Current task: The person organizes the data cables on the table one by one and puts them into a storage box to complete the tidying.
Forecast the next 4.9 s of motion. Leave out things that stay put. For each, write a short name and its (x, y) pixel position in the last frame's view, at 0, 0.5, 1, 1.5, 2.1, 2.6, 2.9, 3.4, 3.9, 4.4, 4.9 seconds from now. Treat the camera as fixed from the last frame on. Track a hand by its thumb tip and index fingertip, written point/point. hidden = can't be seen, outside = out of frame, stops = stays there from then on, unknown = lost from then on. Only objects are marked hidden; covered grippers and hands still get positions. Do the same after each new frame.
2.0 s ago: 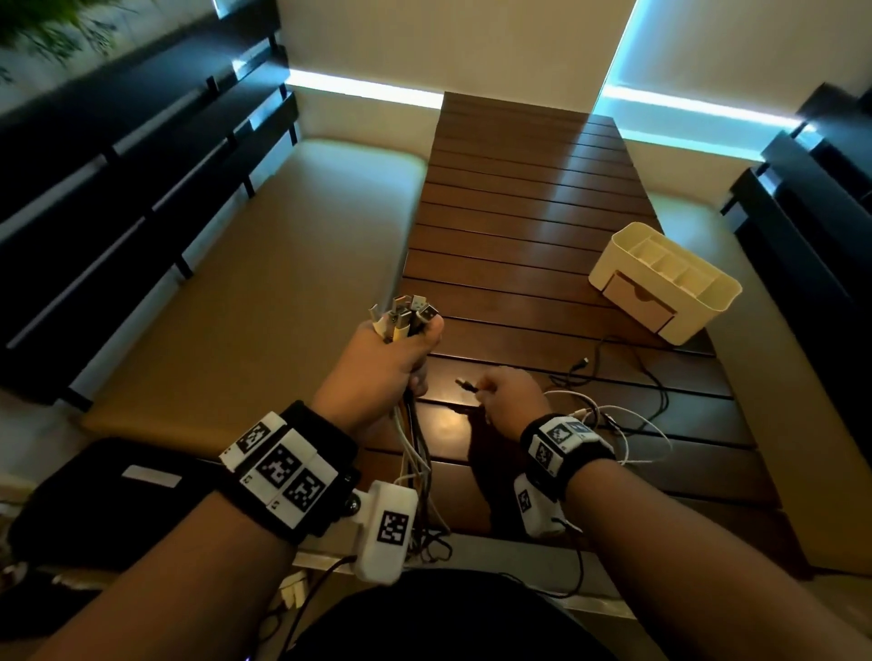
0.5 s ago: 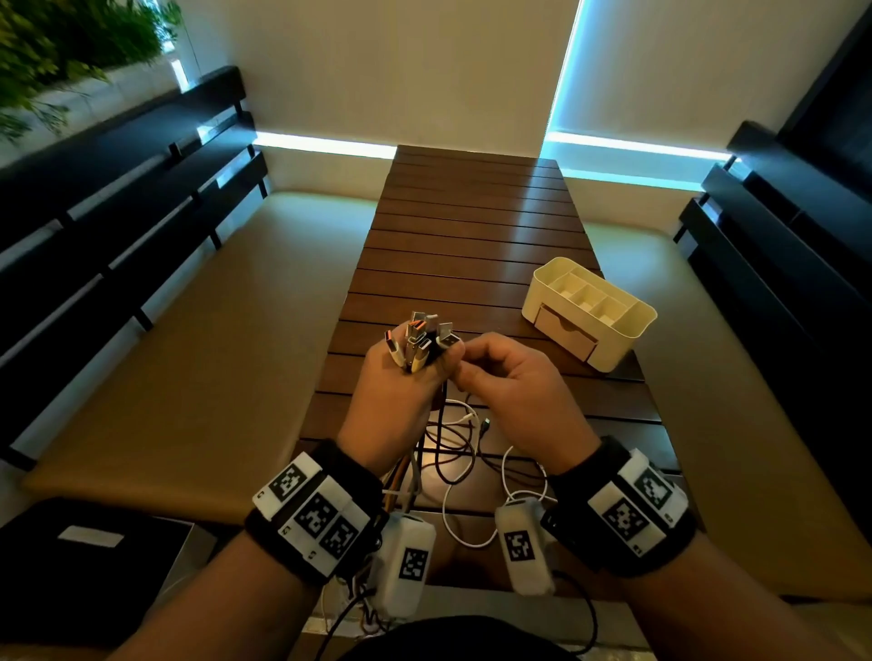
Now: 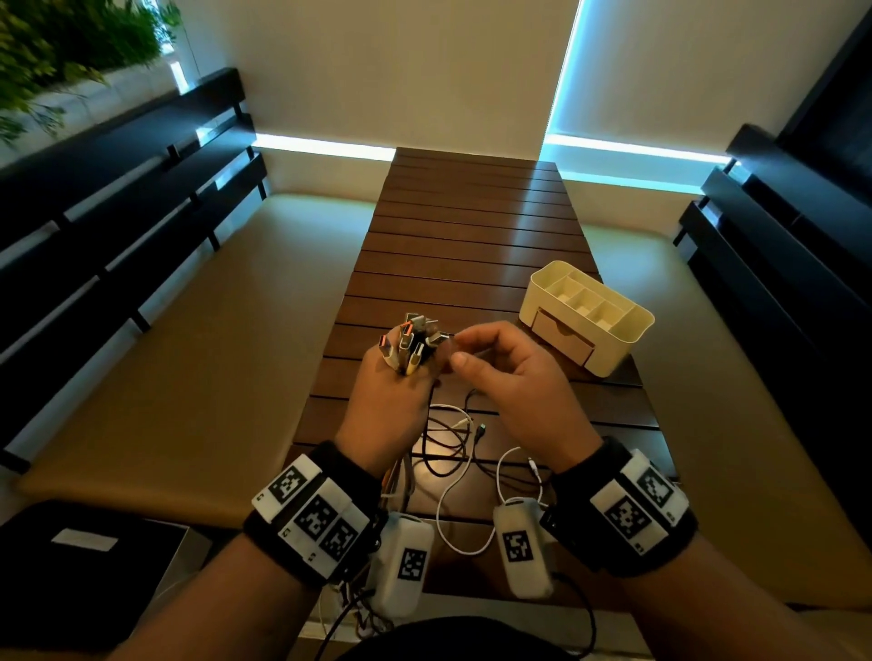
bundle of data cables: (413, 348) (364, 322) (342, 312) (364, 322) (362, 334) (323, 333) (404, 349) (361, 322) (389, 334) (354, 308) (390, 331)
black data cable: (444, 436) (439, 467) (483, 409) (455, 407) (465, 400) (427, 340) (454, 367) (445, 326) (450, 336) (433, 307) (450, 342)
white data cable: (470, 488) (470, 488) (470, 488) (470, 488) (470, 488) (500, 453) (528, 476) (492, 466) stops
left hand: (451, 337)/(452, 350) (397, 302)/(396, 339) (381, 292)/(385, 327) (408, 320)/(396, 343) (407, 342)/(399, 341) (358, 337)/(353, 351) (422, 356)/(425, 349) (384, 317)/(378, 337) (397, 344)/(408, 297) (371, 306)/(369, 330) (381, 341)/(387, 350)
right hand: (456, 357)/(454, 342) (404, 438)/(406, 436) (398, 452)/(402, 441) (459, 374)/(461, 382) (468, 344)/(457, 362) (488, 351)/(488, 362) (458, 368)/(464, 375) (481, 349)/(476, 356) (468, 338)/(460, 334) (476, 328)/(471, 336) (476, 346)/(472, 350)

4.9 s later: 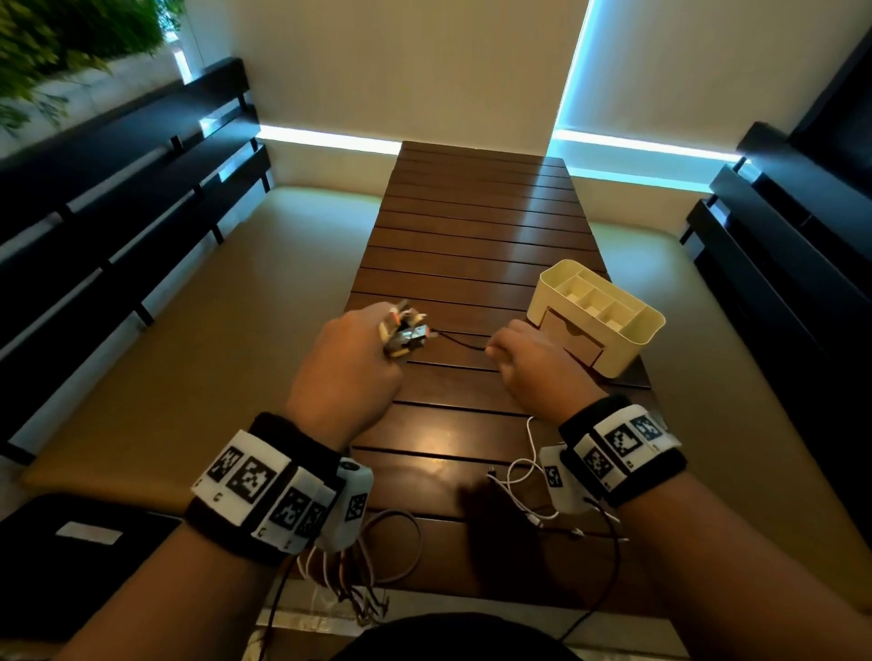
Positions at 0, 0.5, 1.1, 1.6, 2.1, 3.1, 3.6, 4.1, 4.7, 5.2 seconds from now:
bundle of data cables: (405, 333) (376, 299) (421, 335) (397, 331) (416, 336) (379, 363) (417, 367) (404, 368) stops
black data cable: (463, 343) (456, 305) (449, 328) (463, 313) (470, 330) (457, 357) (469, 369) (458, 371) (470, 371) (448, 537)
white data cable: (525, 477) (525, 477) (525, 477) (525, 477) (525, 477) (533, 468) (505, 476) (459, 483) stops
left hand: (395, 342)/(401, 352) (400, 301)/(393, 322) (421, 340)/(424, 347) (411, 341)/(411, 345) (418, 340)/(417, 358) (388, 366)/(374, 389) (410, 366)/(432, 346) (396, 365)/(387, 383) (406, 374)/(402, 391) (427, 388)/(411, 406)
right hand: (489, 348)/(484, 351) (488, 325)/(483, 338) (445, 324)/(449, 336) (491, 316)/(480, 311) (477, 333)/(465, 330) (527, 361)/(518, 348) (490, 382)/(479, 364) (475, 387)/(465, 373) (482, 403)/(485, 367) (493, 486)/(496, 488)

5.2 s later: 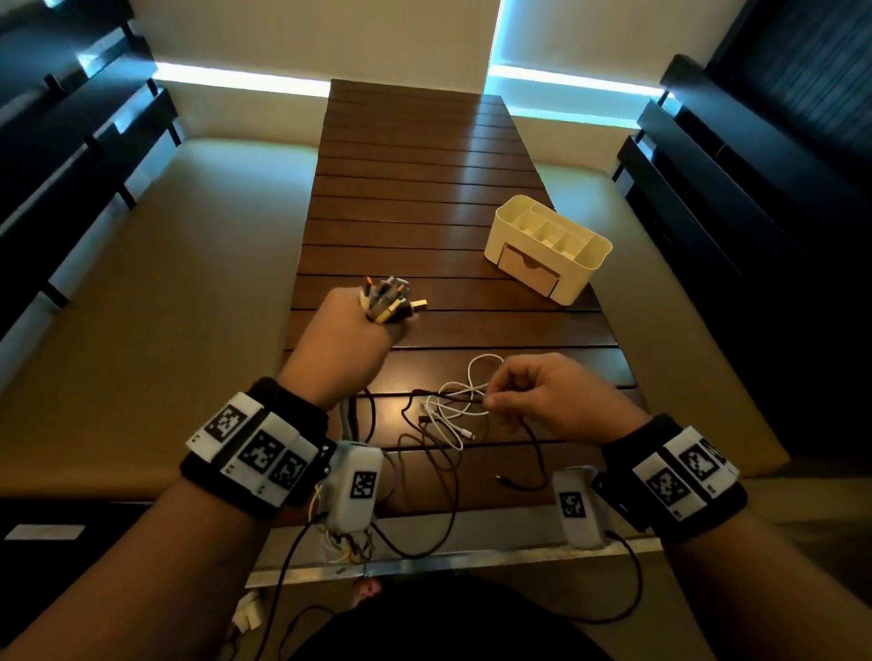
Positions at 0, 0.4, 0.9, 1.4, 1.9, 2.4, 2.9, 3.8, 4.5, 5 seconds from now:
bundle of data cables: (388, 303) (395, 297) (380, 284) (365, 301) (354, 296) (343, 307) (350, 296) (358, 286) (376, 287) (399, 295)
black data cable: (450, 450) (471, 456) (420, 447) (409, 456) (468, 514) (378, 432) (378, 413) (384, 397) (398, 392) (412, 398)
white data cable: (456, 405) (456, 405) (454, 405) (452, 409) (463, 402) (468, 380) (478, 368) (488, 339) (436, 345) (448, 373)
left hand: (413, 317)/(401, 334) (426, 305)/(411, 323) (413, 291)/(405, 308) (399, 307)/(389, 320) (390, 303)/(383, 308) (380, 313)/(364, 329) (384, 300)/(367, 319) (393, 289)/(379, 311) (407, 291)/(389, 310) (441, 306)/(428, 317)
right hand: (485, 400)/(486, 403) (469, 401)/(468, 386) (462, 409)/(462, 395) (447, 401)/(446, 404) (485, 453)/(489, 457) (480, 370)/(475, 385) (495, 358)/(497, 365) (449, 388)/(459, 379) (425, 329)/(420, 334) (426, 316)/(424, 325)

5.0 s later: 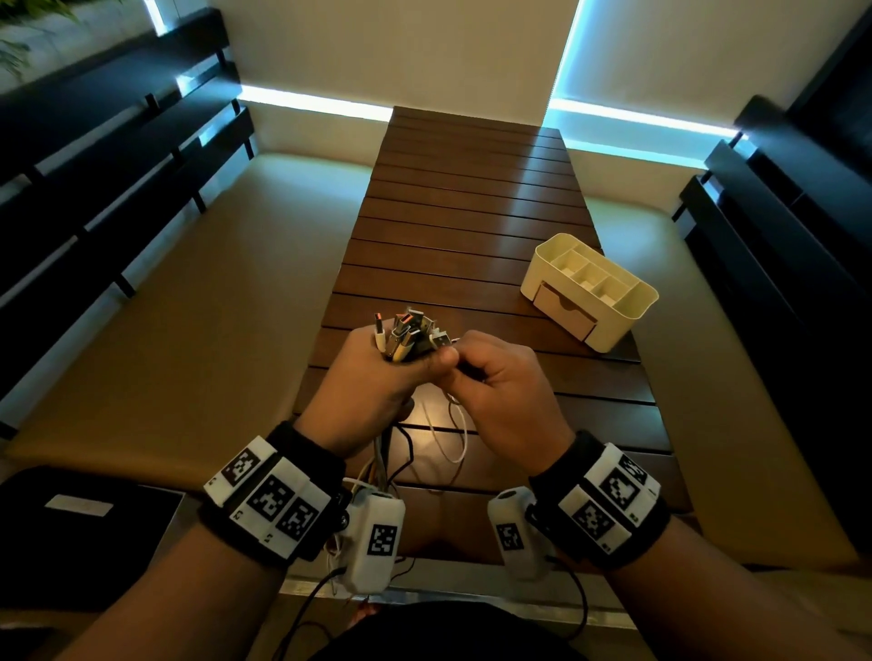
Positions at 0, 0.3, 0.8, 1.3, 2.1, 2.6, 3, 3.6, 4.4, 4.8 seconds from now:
bundle of data cables: (410, 338) (392, 325) (347, 278) (431, 325) (380, 313) (438, 330) (379, 309) (442, 334) (391, 311) (439, 331)
black data cable: (409, 447) (405, 432) (425, 416) (413, 430) (368, 421) (398, 425) (363, 418) (400, 427) (382, 421) (401, 430)
white data cable: (450, 425) (453, 420) (449, 386) (484, 405) (479, 355) (442, 406) (491, 337) (479, 400) (451, 360) (432, 389)
left hand: (451, 355)/(437, 363) (433, 327)/(418, 348) (395, 267)/(385, 302) (472, 347)/(448, 361) (407, 323)/(397, 328) (468, 350)/(447, 363) (407, 326)/(403, 333) (464, 354)/(449, 364) (418, 321)/(420, 315) (462, 350)/(450, 367)
right hand: (435, 362)/(432, 370) (429, 377)/(427, 385) (441, 391)/(437, 402) (487, 363)/(485, 369) (492, 344)/(488, 352) (466, 341)/(465, 343) (498, 338)/(495, 346) (472, 348)/(468, 347) (493, 353)/(492, 357) (475, 341)/(469, 345)

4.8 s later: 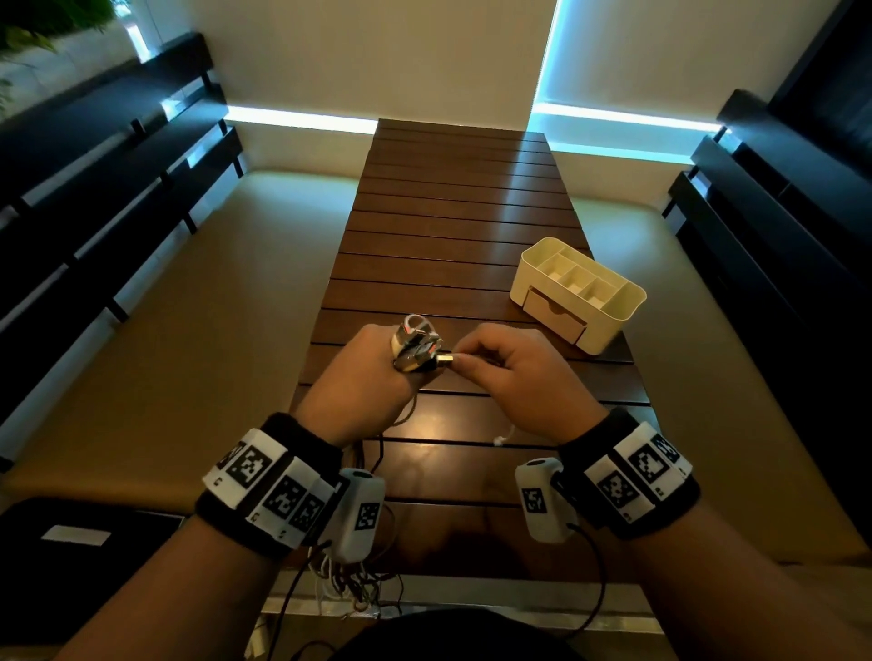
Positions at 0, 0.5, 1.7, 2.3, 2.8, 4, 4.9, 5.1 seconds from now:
bundle of data cables: (417, 348) (377, 330) (385, 335) (374, 316) (409, 320) (451, 327) (478, 310) (484, 317)
black data cable: (381, 450) (356, 438) (381, 449) (396, 471) hidden hidden hidden hidden
white data cable: (413, 406) (443, 372) (428, 537) (434, 541) hidden hidden hidden hidden
left hand: (441, 364)/(429, 383) (396, 338)/(395, 348) (419, 346)/(403, 365) (424, 320)/(401, 336) (464, 328)/(453, 343) (501, 342)/(496, 361) (536, 324)/(520, 337) (541, 348)/(530, 342)
right hand: (455, 355)/(448, 359) (462, 374)/(455, 381) (507, 562)/(513, 581) (407, 447)/(396, 438) (371, 479)/(375, 360) (475, 319)/(445, 265) (522, 304)/(513, 300) (521, 312)/(518, 312)

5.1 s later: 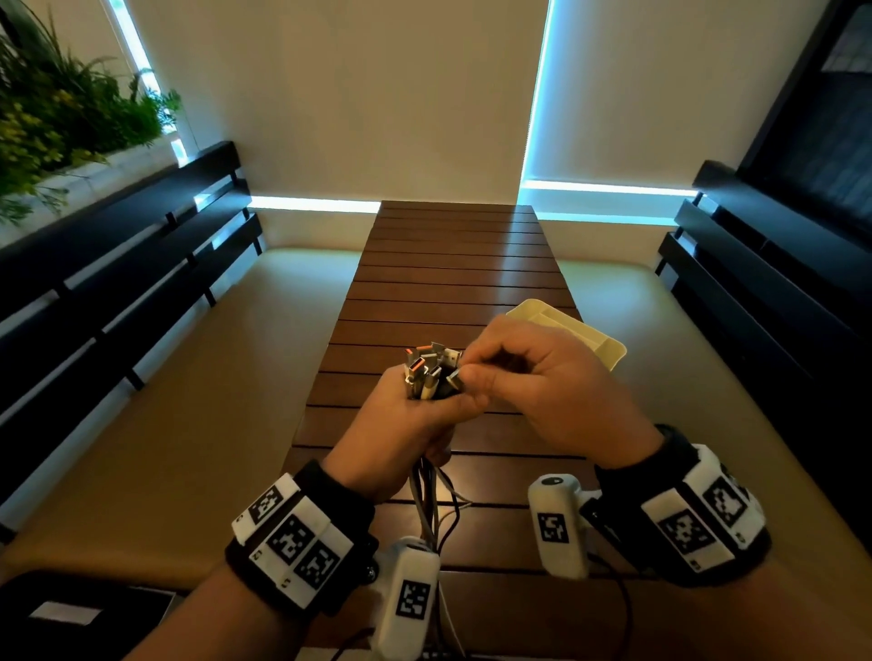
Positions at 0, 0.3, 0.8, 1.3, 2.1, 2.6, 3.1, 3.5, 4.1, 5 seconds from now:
bundle of data cables: (432, 373) (424, 376) (400, 397) (407, 385) (386, 376) (365, 315) (355, 313) (350, 399) (391, 284) (425, 336)
left hand: (485, 401)/(476, 396) (475, 397)/(460, 401) (455, 430)/(440, 424) (452, 428)/(444, 407) (434, 399)/(427, 397) (410, 316)/(398, 328) (398, 322)/(385, 345) (346, 279)/(326, 316) (318, 203)/(297, 243) (391, 345)/(380, 350)
right hand: (463, 368)/(460, 369) (451, 363)/(433, 339) (403, 381)/(391, 371) (435, 365)/(423, 351) (411, 358)/(406, 340) (369, 425)/(369, 427) (365, 423)/(364, 428) (405, 465)/(407, 469) (431, 276)/(432, 269) (416, 390)/(419, 346)

